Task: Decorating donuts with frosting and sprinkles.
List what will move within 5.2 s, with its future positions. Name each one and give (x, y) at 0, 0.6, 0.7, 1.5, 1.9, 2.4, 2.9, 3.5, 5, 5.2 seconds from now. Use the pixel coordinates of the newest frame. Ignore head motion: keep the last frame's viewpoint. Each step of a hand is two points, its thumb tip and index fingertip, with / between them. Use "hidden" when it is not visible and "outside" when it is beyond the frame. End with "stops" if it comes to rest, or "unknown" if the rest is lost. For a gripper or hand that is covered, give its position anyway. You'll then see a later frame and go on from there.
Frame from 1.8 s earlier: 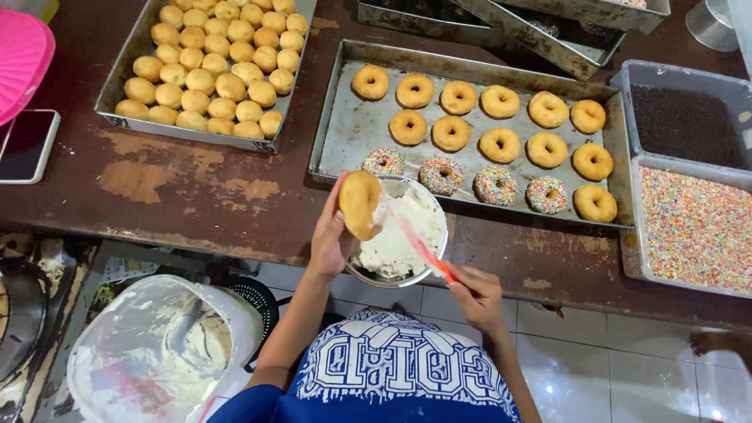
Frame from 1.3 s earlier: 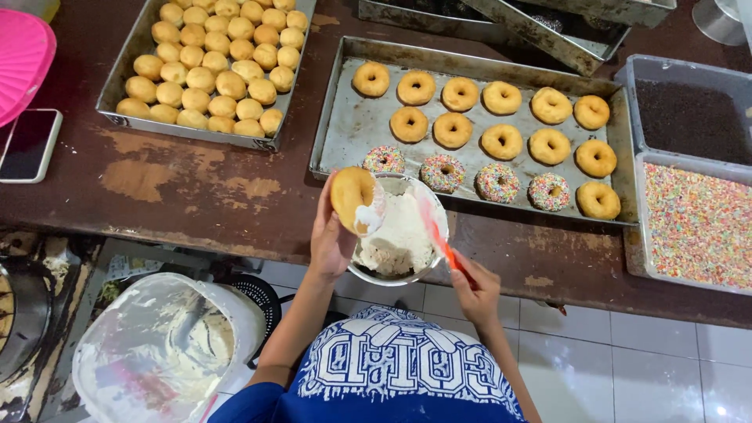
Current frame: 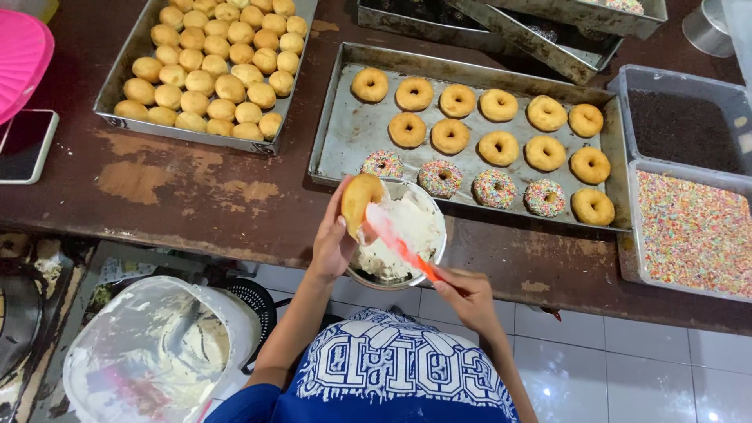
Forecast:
ring donut (frosted and sprinkled): (362, 206) (370, 204) (365, 204) (371, 237) (362, 223) (368, 225) (366, 223) (367, 230) (357, 217) (371, 225)
orange spatula: (407, 251) (412, 248) (409, 259) (420, 254) (447, 253) (430, 256) (452, 264) (431, 264) (438, 257) (422, 248)
left hand: (343, 217)/(350, 179) (359, 217)/(355, 179) (354, 214)/(349, 180) (352, 224)/(371, 211) (332, 215)/(355, 206) (340, 216)/(363, 207) (337, 216)/(362, 206) (339, 218)/(365, 209) (328, 216)/(353, 200) (350, 222)/(367, 197)
right hand: (438, 285)/(433, 265) (431, 279)/(434, 258) (430, 287)/(432, 266) (438, 284)/(441, 266) (461, 283)/(466, 265) (449, 288)/(453, 269) (466, 296)/(457, 297) (461, 288)/(447, 283) (458, 292)/(461, 269) (439, 285)/(438, 263)

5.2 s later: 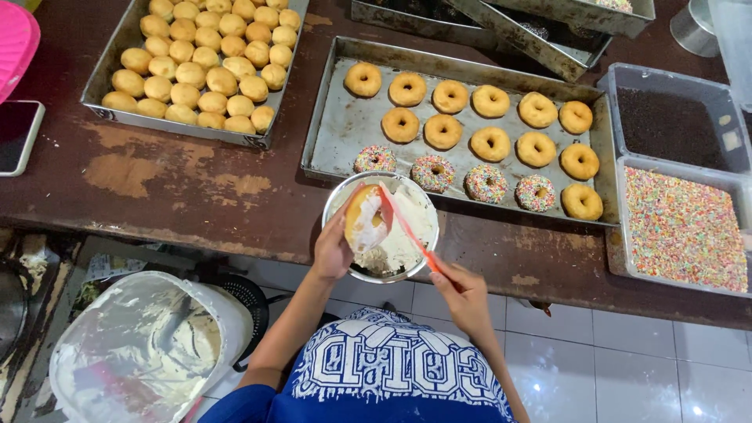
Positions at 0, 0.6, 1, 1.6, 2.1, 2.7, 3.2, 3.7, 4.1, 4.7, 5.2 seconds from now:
ring donut (frosted and sprinkled): (367, 219) (371, 214) (357, 209) (352, 205) (330, 197) (354, 202) (368, 219) (354, 203) (352, 201) (351, 195) (353, 192)
orange spatula: (417, 242) (410, 246) (442, 255) (437, 256) (417, 254) (417, 242) (413, 229) (439, 226) (411, 236) stops
left hand: (345, 215)/(363, 190) (353, 220)/(356, 190) (349, 219)/(342, 189) (354, 221)/(338, 190) (312, 209)/(299, 179) (331, 201)/(347, 181) (356, 207)/(368, 191) (320, 189)/(343, 168) (322, 189)/(344, 170) (322, 185)/(342, 164) (327, 188)/(343, 165)
right hand: (435, 278)/(434, 256) (438, 283)/(437, 263) (462, 287)/(466, 265) (464, 294)/(463, 271) (445, 287)/(441, 266) (438, 264)/(440, 248) (435, 255)/(436, 238) (454, 256)/(456, 240) (426, 265)/(428, 250) (423, 283)/(422, 268) (422, 263)/(427, 251)

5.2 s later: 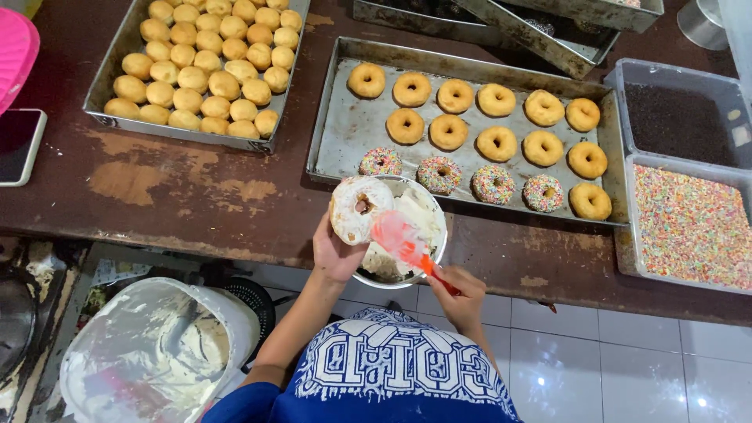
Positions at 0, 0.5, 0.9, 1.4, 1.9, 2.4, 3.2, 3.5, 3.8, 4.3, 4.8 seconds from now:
ring donut (frosted and sprinkled): (361, 209) (364, 207) (363, 206) (373, 208) (367, 209) (381, 225) (368, 227) (373, 237) (362, 232) (336, 206) (322, 204)
orange spatula: (415, 255) (417, 259) (421, 261) (424, 254) (432, 252) (440, 263) (445, 259) (435, 255) (434, 251) (407, 258) (426, 241)
left hand: (334, 206)/(349, 182) (336, 208)/(341, 182) (338, 209)/(339, 182) (364, 224)/(358, 198) (368, 228)/(358, 205) (360, 224)/(369, 197) (341, 219)/(366, 200) (348, 227)/(373, 205) (340, 223)/(364, 202) (310, 202)/(335, 186) (297, 196)/(323, 187)
right hand: (431, 279)/(436, 267) (440, 285)/(447, 277) (447, 290)/(452, 278) (449, 288)/(454, 273) (462, 290)/(465, 278) (468, 295)/(474, 283) (472, 292)/(476, 273) (465, 291)/(467, 277) (456, 286)/(461, 269) (418, 286)/(427, 271) (427, 267)/(438, 255)

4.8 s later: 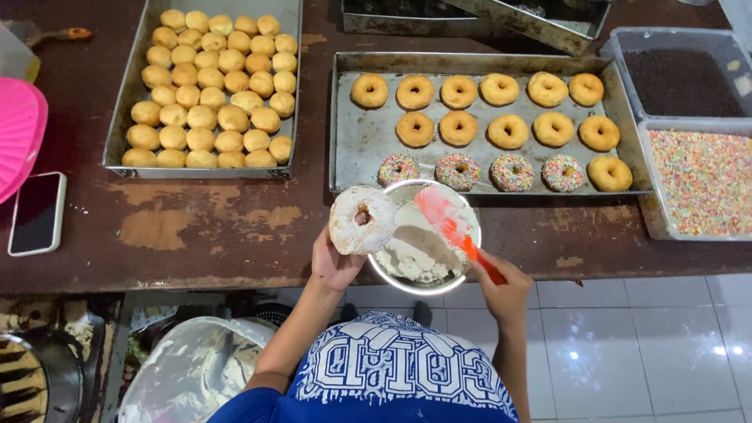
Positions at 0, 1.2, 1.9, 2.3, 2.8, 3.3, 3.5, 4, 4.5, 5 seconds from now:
ring donut (frosted and sprinkled): (362, 220) (488, 255) outside (731, 177) (699, 162) (693, 164) (697, 167) (679, 181) (674, 167) (695, 158)
orange spatula: (461, 237) (428, 247) stops
left hand: (337, 217)/(360, 203) (466, 267)/(461, 234) (515, 255)/(515, 234) (373, 282)/(356, 269) (351, 316)/(339, 302) (358, 291)/(346, 284) (361, 293)/(349, 284) (355, 300)/(346, 291) (350, 290)/(343, 283) (356, 289)/(348, 281)
right hand: (476, 263)/(485, 250) (524, 273)/(505, 241) outside (719, 173)/(728, 161) (686, 176)/(686, 160) (676, 178)/(681, 162) (677, 179)/(683, 162) (682, 173)/(674, 167) (696, 151)/(682, 151) (699, 153)/(702, 143)

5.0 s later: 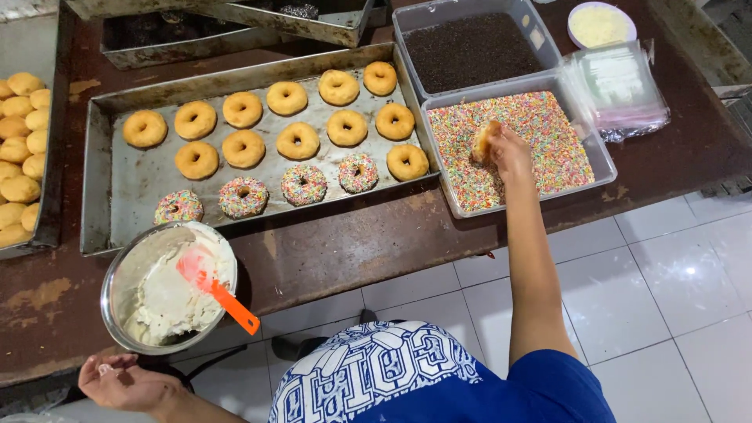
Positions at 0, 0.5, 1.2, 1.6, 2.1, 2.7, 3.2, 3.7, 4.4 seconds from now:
ring donut (frosted and sprinkled): (486, 142) (473, 149) (496, 156) (473, 151) (288, 137) (142, 182) (159, 185) stops
golden ring donut: (196, 160) (196, 160) (196, 160) (196, 160) (196, 160) (196, 160) (196, 160) (200, 168) (175, 172)
left hand: (102, 368)/(92, 362) (102, 366)/(92, 359) (65, 395)/(57, 389) (44, 350)/(37, 335) (24, 340)/(24, 323) (16, 352)/(23, 335) (6, 346)/(15, 326) (14, 340)/(22, 322) (21, 327)/(25, 312)
right hand: (490, 137)/(496, 125) (464, 161)/(475, 137) (526, 143)/(509, 137) (499, 139)/(490, 139) (309, 117)/(296, 118) (115, 153)/(120, 173) (139, 142)/(159, 163) (186, 162)/(192, 146) (174, 170)/(180, 153)

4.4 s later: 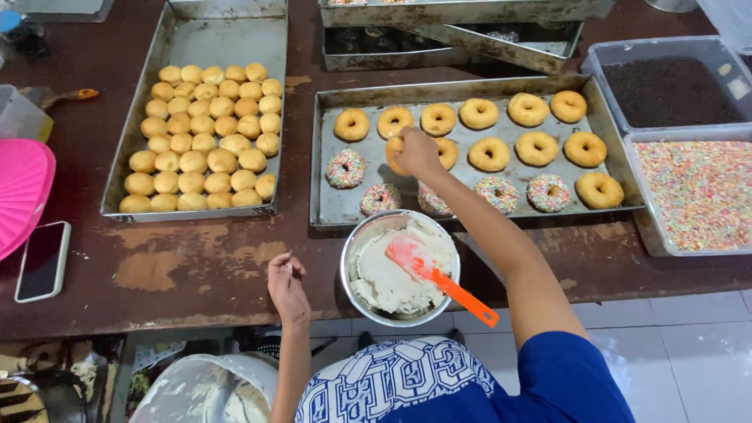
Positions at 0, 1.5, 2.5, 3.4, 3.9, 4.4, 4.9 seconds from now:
golden ring donut: (403, 155) (326, 260) (338, 254) (417, 238) (418, 241) (417, 235) (439, 231)
orange spatula: (438, 277) (419, 254) (472, 245) (498, 266) (508, 247) (477, 289) (479, 264)
left hand: (285, 269)/(286, 256) (307, 280)/(310, 239) (311, 271)/(323, 240) (385, 250)/(398, 225) (380, 253)/(399, 231) (394, 249)/(398, 221) (419, 239)/(419, 214)
right hand: (396, 154)/(403, 140) (441, 267)/(435, 254) (518, 267)/(507, 256) (542, 290)/(538, 273) (543, 274)/(537, 260) (522, 301)/(511, 288) (528, 285)/(519, 271)

